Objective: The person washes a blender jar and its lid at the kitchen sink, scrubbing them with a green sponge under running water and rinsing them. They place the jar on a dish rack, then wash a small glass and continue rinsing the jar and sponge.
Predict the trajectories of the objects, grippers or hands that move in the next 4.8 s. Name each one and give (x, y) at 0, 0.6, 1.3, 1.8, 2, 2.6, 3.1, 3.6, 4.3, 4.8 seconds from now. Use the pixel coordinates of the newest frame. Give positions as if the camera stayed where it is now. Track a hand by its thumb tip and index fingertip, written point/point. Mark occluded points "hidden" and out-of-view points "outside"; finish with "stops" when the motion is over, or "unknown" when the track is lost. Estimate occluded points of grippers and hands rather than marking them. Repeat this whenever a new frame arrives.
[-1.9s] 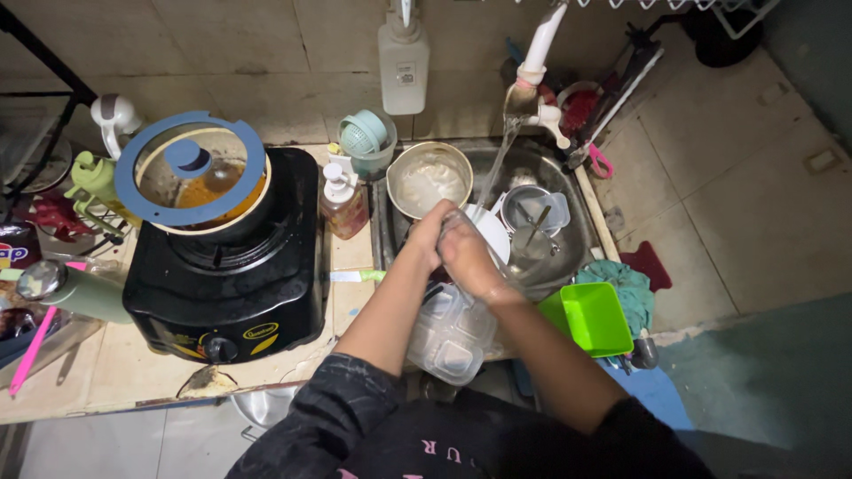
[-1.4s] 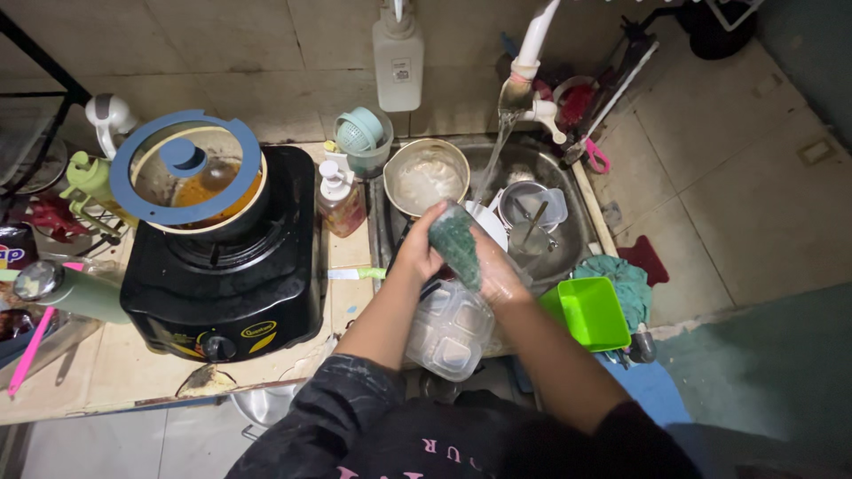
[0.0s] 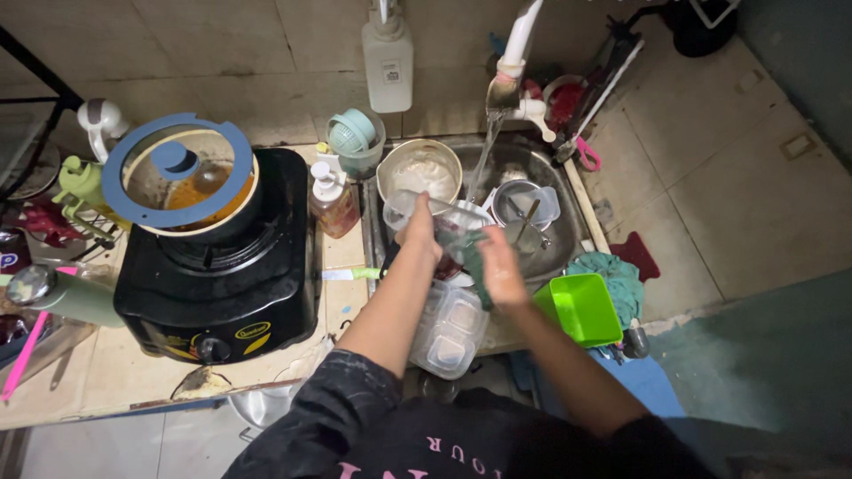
clear plastic blender jar: (437, 221) (452, 222) (472, 274) (501, 267) (497, 275) (519, 279) (531, 272) (482, 211) (475, 186) (474, 185)
green scouring sponge: (475, 262) (510, 246) (529, 238) (559, 213) (546, 218) (589, 234) (630, 266) (567, 301) stops
left hand: (426, 190)/(423, 222) (474, 228)/(461, 210) (498, 285)/(473, 228) (504, 247)/(527, 249) (524, 275)/(492, 218) (538, 262)/(527, 253) (517, 237)/(559, 263) (502, 200)/(471, 187) (491, 200)/(458, 164) (492, 192)/(466, 157)
right hand: (487, 240)/(482, 224) (519, 212)/(504, 219) (518, 219)/(526, 224) (541, 192)/(548, 188) (533, 191)/(538, 190) (585, 213)/(573, 210) (665, 241)/(642, 245) (536, 201)/(534, 198) (463, 129)/(468, 139) (465, 127)/(465, 140)

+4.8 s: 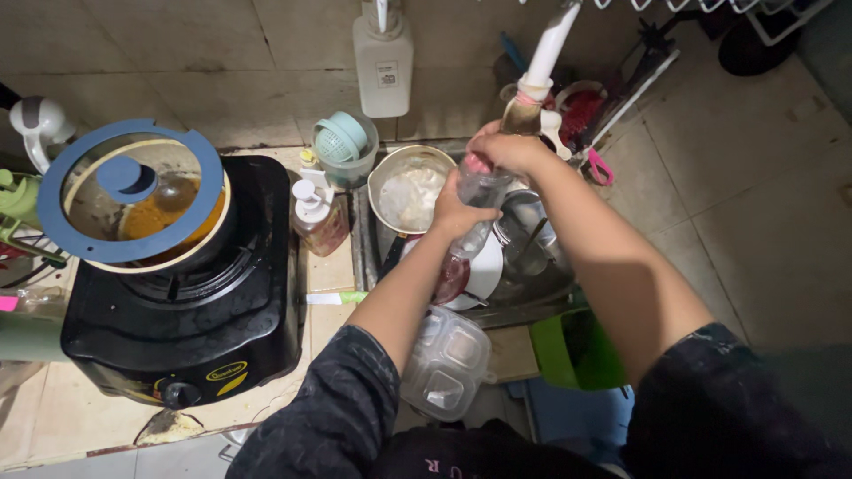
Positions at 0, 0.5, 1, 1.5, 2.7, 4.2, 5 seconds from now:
clear plastic blender jar: (477, 206) (474, 208) (469, 206) (459, 203) (474, 215) (471, 215) (461, 201)
left hand: (497, 216)/(469, 174) (500, 208)/(473, 164) (443, 213)/(465, 212) (437, 216)/(454, 218) (489, 229)/(458, 185) (486, 224)/(463, 178) (427, 176)/(469, 179)
right hand: (469, 143)/(469, 158) (480, 172)/(493, 183) (484, 154)/(491, 160) (475, 187)/(467, 182) (475, 150)/(469, 159) (469, 186)/(472, 187) (474, 182)/(467, 166)

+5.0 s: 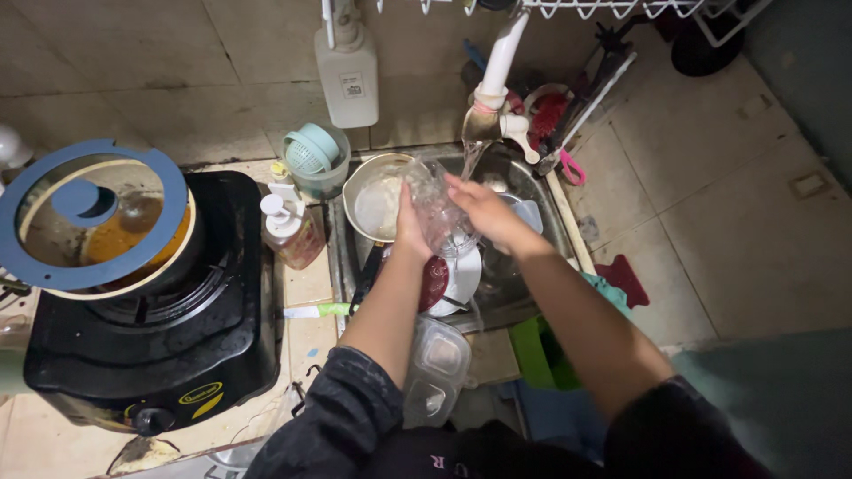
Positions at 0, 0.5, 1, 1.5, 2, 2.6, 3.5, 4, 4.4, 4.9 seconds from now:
clear plastic blender jar: (439, 209) (473, 195) (455, 199) (452, 206) (456, 210) (468, 201) (448, 235) (466, 241) (470, 251) (470, 274)
white tap handle: (519, 136) (519, 136) (519, 136) (519, 136) (519, 136) (519, 136) (519, 136) (533, 118) (546, 121) (546, 121)
left hand: (404, 186)/(446, 186) (453, 168)/(482, 179) (456, 238)/(435, 190) (458, 239)/(436, 187) (462, 238)/(436, 187) (487, 219)/(456, 173) (427, 202)/(457, 224) (449, 206)/(482, 228) (447, 216)/(479, 246) (445, 224)/(476, 245)
right hand: (450, 190)/(442, 174) (485, 158)/(488, 188) (467, 161)/(478, 181) (467, 151)/(466, 174) (458, 153)/(468, 152) (476, 163)/(480, 163) (513, 172)/(499, 175) (546, 108)/(532, 104) (464, 296)/(473, 225) (455, 324)/(493, 254)

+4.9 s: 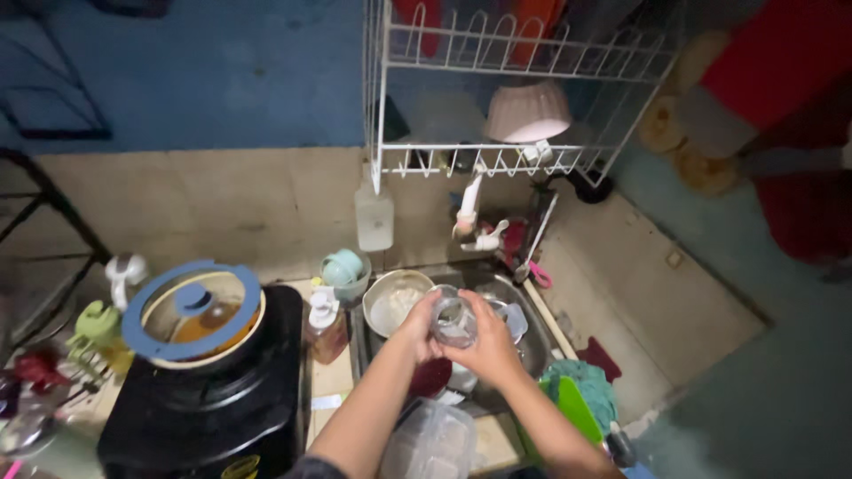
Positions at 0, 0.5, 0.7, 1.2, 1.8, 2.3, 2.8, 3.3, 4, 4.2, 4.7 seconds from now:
clear plastic blender jar: (454, 319) (456, 314) (452, 327) outside outside outside outside hidden hidden hidden hidden
left hand: (439, 304)/(462, 319) (441, 287)/(458, 301) (430, 290)/(448, 307) (435, 258)/(450, 273) (416, 219)/(434, 231) (414, 218)/(429, 229) (425, 220)/(434, 230) (566, 355)/(550, 307) unknown
right hand: (444, 348)/(465, 297) (447, 342)/(472, 294) (439, 340)/(460, 299) outside outside outside outside (604, 390)/(666, 357) unknown

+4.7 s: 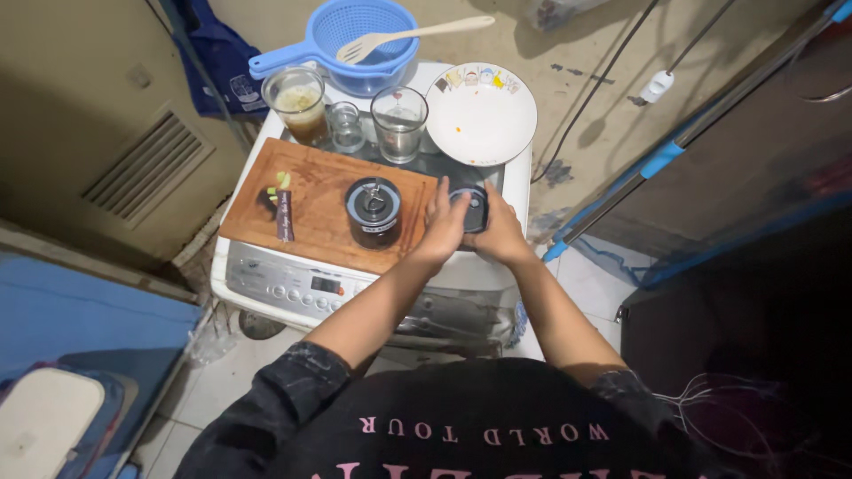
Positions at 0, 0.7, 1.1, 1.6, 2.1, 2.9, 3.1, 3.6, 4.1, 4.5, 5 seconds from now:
round black blender lid: (467, 210) (489, 133) (314, 138) outside outside outside outside outside outside outside outside
left hand: (465, 197)/(442, 180) (471, 127)/(453, 109) (292, 136)/(264, 112) outside outside outside outside outside outside outside outside
right hand: (459, 242)/(488, 184) (477, 171)/(510, 102) (328, 184)/(329, 85) outside outside outside unknown

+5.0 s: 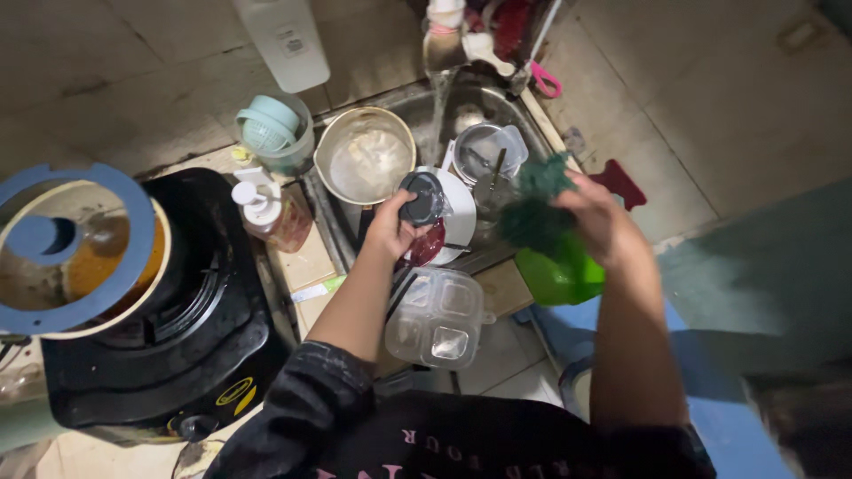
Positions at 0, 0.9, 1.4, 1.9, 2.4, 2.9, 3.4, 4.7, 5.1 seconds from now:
green scouring sponge: (539, 206) (391, 205) (417, 210) (435, 215) (449, 192) (463, 199) (462, 200) (436, 203) (490, 164)
round black blender lid: (421, 198) (386, 213) (409, 207) (424, 206) (436, 209) (441, 204) (437, 216) (426, 212) (447, 207)
left hand: (412, 194)/(416, 186) (370, 184)/(396, 192) (395, 183)/(417, 195) (413, 176)/(436, 189) (428, 181)/(436, 177) (432, 184)/(439, 172) (429, 190)/(441, 186) (417, 180)/(439, 188) (430, 172)/(450, 183)
right hand: (575, 186)/(554, 175) (401, 222)/(403, 191) (429, 226)/(432, 198) (436, 241)/(443, 209) (448, 217)/(455, 186) (457, 224)/(450, 196) (456, 207)/(459, 193) (423, 226)/(434, 206) (512, 156)/(491, 169)

